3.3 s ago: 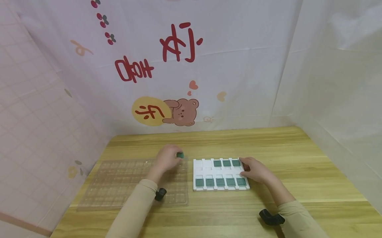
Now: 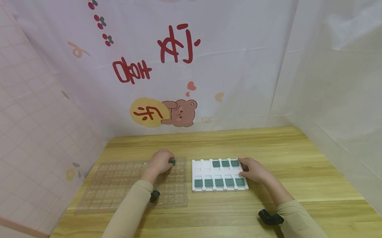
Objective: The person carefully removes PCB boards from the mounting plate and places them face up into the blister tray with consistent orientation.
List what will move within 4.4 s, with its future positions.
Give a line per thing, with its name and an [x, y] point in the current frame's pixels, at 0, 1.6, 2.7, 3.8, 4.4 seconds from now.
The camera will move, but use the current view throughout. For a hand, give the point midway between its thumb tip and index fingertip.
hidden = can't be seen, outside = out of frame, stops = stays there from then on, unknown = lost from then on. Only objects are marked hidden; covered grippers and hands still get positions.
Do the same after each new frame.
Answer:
left hand: [174, 164] [191, 166] [201, 184] [199, 187] [200, 187]

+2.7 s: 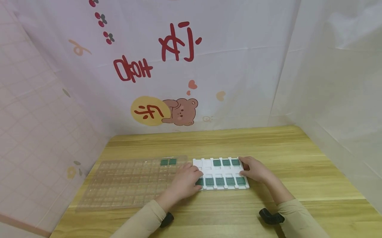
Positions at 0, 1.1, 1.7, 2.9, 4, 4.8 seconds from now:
small green PCB board: [200, 182] [200, 182] [199, 181] [199, 180] [192, 163] [184, 154]
left hand: [202, 183] [200, 186] [200, 186] [200, 185] [195, 166] [186, 157]

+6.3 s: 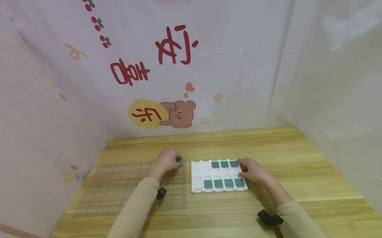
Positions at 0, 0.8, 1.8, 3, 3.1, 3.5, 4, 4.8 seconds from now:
left hand: [181, 164] [182, 164] [181, 164] [173, 156] [173, 156] [181, 158] [195, 167] [208, 182]

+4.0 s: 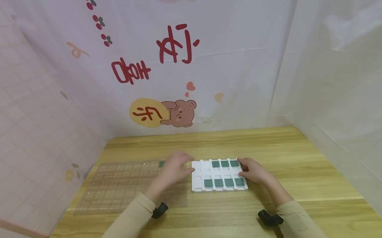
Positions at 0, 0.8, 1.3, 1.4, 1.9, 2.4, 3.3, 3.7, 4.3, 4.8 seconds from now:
left hand: [195, 166] [208, 182] [211, 186] [210, 187] [209, 187] [209, 186] [210, 185] [210, 186] [211, 185] [206, 179]

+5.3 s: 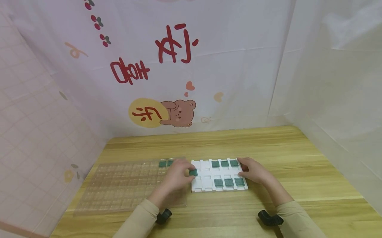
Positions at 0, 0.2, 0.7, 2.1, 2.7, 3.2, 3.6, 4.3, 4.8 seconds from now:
small green PCB board: [193, 173] [186, 172] [171, 171] [162, 169] stops
left hand: [195, 175] [189, 175] [174, 174] [163, 172] [162, 172] [162, 173] [162, 171] [164, 164] [171, 160]

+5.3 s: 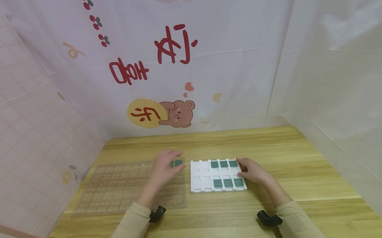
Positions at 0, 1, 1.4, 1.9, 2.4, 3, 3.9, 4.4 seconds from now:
left hand: [184, 161] [219, 163] [219, 163] [217, 163] [218, 165] stops

